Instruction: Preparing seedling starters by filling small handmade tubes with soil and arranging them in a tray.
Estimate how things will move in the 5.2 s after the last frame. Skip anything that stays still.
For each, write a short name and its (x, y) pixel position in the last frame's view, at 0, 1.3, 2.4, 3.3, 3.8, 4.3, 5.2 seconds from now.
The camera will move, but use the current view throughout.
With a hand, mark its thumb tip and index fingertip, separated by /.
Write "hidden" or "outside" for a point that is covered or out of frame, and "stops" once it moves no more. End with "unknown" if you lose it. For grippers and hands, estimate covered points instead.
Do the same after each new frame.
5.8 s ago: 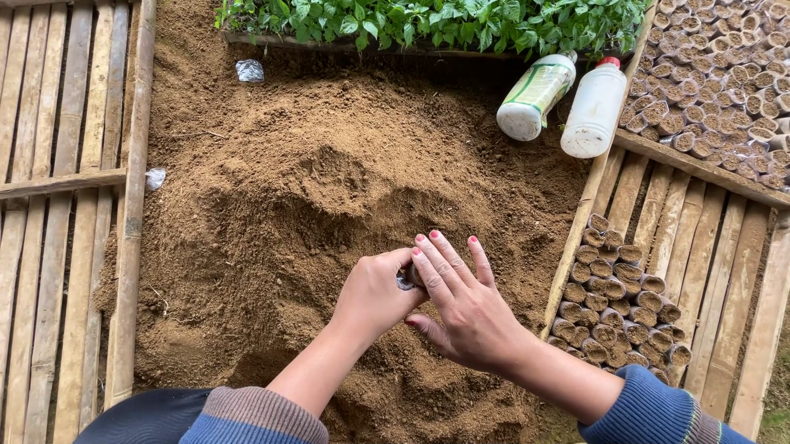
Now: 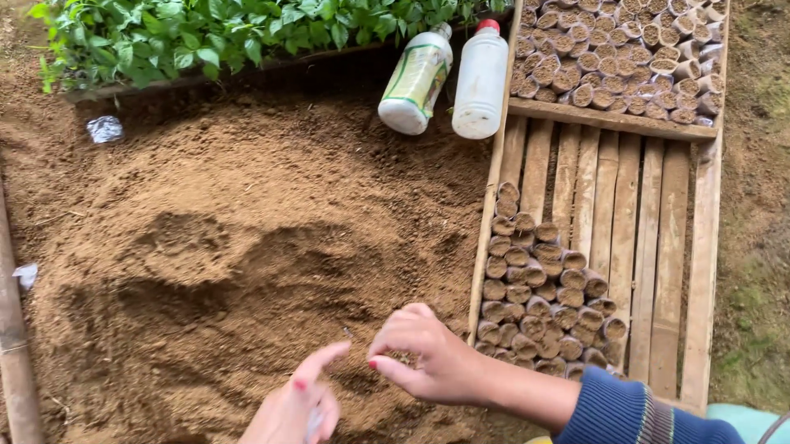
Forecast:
small clear plastic seedling tube: hidden (304, 385) (285, 387) (283, 394) (256, 342) (240, 358) (313, 344)
bunch of empty plastic sleeves: (314, 423) outside (225, 412) (217, 438) (199, 393) (203, 385) (297, 348)
left hand: (316, 422)/(347, 341) (249, 385)/(285, 379) (270, 414)/(274, 395) (258, 419)/(267, 402) (234, 373)/(245, 370) (227, 366)/(237, 365) (298, 359)/(305, 348)
right hand: (371, 364)/(370, 367) (316, 365)/(314, 356) (311, 389)/(309, 354) (287, 410)/(266, 416) (281, 345)/(272, 350) (301, 327)/(301, 306) (289, 260)/(300, 307)

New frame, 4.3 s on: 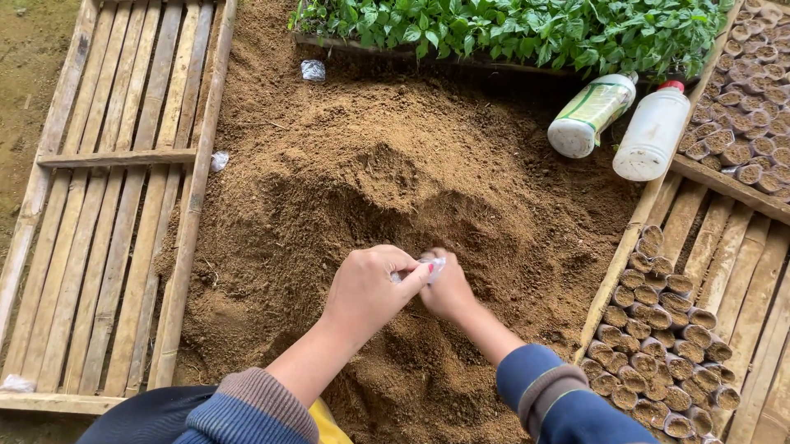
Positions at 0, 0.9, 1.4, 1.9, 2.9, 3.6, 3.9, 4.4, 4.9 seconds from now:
small clear plastic seedling tube: (433, 266) (457, 289) (466, 290) (463, 287) (450, 282) (425, 276) (428, 281) (444, 291) (444, 284)
bunch of empty plastic sleeves: (396, 276) (442, 287) (451, 288) (449, 290) (428, 289) (407, 288) (412, 288) (423, 291) (422, 285)
left hand: (424, 268)/(426, 272) (443, 296)/(447, 291) (457, 301)/(460, 293) (460, 300)/(466, 287) (437, 291)/(452, 280) (416, 288)/(429, 273) (419, 290)/(432, 275) (438, 297)/(446, 282) (435, 297)/(447, 276)
right hand: (421, 280)/(421, 263) (495, 205)/(496, 244) (504, 211)/(497, 253) (500, 216)/(495, 259) (463, 282)/(461, 267) (424, 276)/(416, 260) (435, 275)/(429, 281) (474, 219)/(474, 252) (477, 216)/(483, 245)

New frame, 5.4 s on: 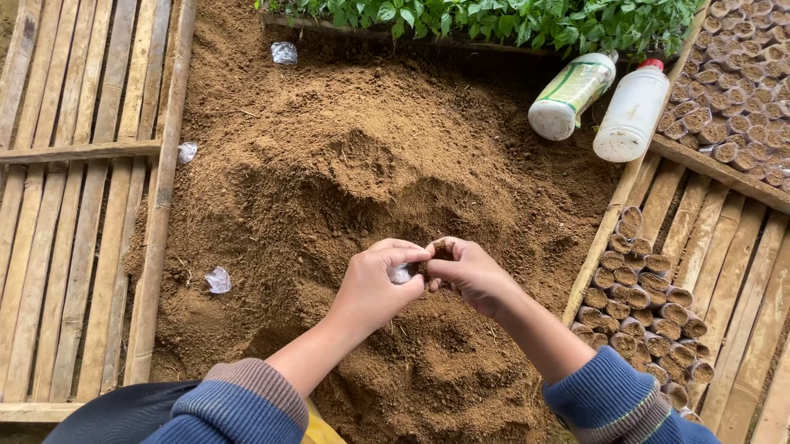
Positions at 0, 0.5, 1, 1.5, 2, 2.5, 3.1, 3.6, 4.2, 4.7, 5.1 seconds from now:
small clear plastic seedling tube: (422, 266) (426, 261) (427, 270) (426, 272) (420, 263) (414, 262) (417, 263) (412, 263) (410, 266) (412, 259) (406, 252)
bunch of empty plastic sleeves: (400, 274) (395, 275) (404, 282) (402, 281) (398, 276) (393, 275) (393, 277) (389, 276) (390, 278) (386, 271) (382, 268)
left hand: (416, 280)/(431, 256) (401, 284)/(417, 245) (427, 292)/(434, 261) (432, 293)/(433, 267) (426, 284)/(430, 253) (419, 280)/(426, 251) (427, 278)/(426, 253) (422, 276)/(419, 248) (416, 284)/(418, 256) (419, 285)/(418, 253) (417, 269)/(417, 238)
right hand: (414, 270)/(421, 259) (426, 257)/(438, 253) (427, 268)/(437, 257) (432, 223)/(426, 254) (441, 288)/(432, 268) (434, 283)/(433, 273) (441, 277)/(429, 262) (435, 283)/(421, 269) (436, 283)/(419, 275) (444, 245)/(427, 241) (410, 282)/(402, 249)

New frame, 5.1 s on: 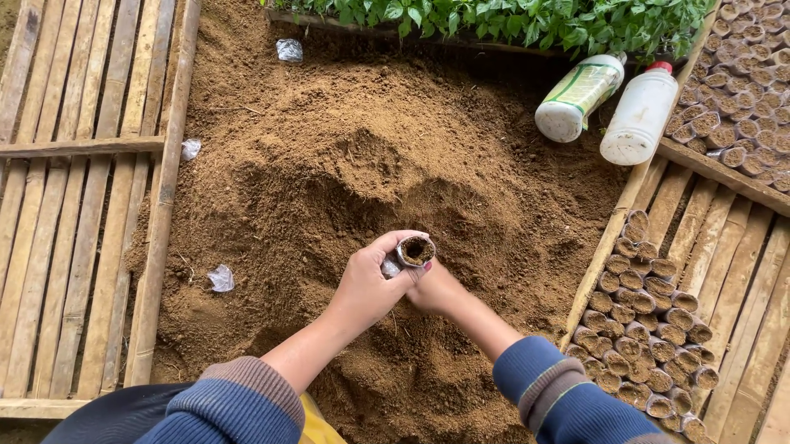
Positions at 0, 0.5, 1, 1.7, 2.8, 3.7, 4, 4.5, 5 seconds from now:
small clear plastic seedling tube: (415, 250) (426, 259) (427, 269) (429, 262) (426, 269) stops
bunch of empty plastic sleeves: (390, 266) (401, 272) (405, 279) (404, 274) (411, 277) (408, 281) stops
left hand: (426, 267)/(426, 237) (434, 279)/(436, 248) (434, 294)/(434, 271) (439, 282)/(436, 261) (435, 282)/(442, 253) (445, 285)/(443, 254) (438, 289)/(439, 259) stops
right hand: (416, 281)/(408, 248) (428, 269)/(430, 274) (459, 185)/(459, 230) (443, 246)/(423, 231) (468, 297)/(427, 258) (449, 294)/(428, 264) stops

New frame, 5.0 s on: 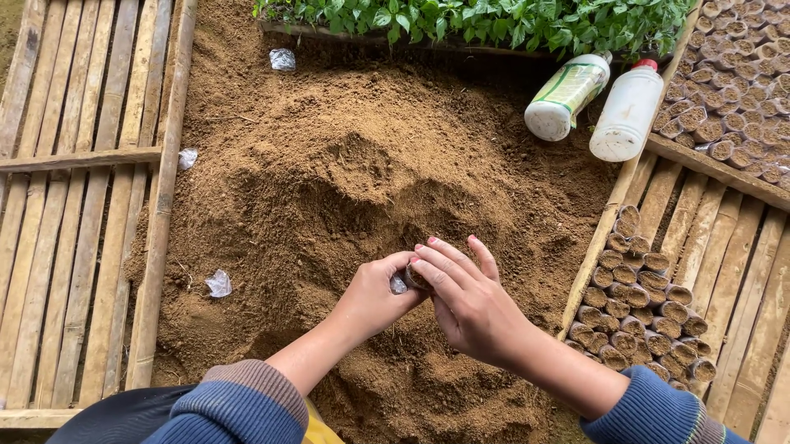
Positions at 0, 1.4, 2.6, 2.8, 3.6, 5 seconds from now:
small clear plastic seedling tube: (417, 275) (412, 274) (414, 276) (414, 276) (414, 273) (440, 284)
bunch of empty plastic sleeves: (399, 284) (394, 284) (393, 285) (393, 284) (394, 281) (416, 291)
left hand: (429, 289)/(431, 261) (420, 288)/(429, 260) (425, 289)/(431, 260) (426, 289)/(431, 259) (422, 288)/(429, 260) (440, 296)/(455, 272)
right hand: (435, 295)/(413, 262) (433, 296)/(409, 271) (444, 296)/(414, 262) (443, 295)/(415, 262) (447, 296)/(415, 261) (467, 320)/(434, 280)

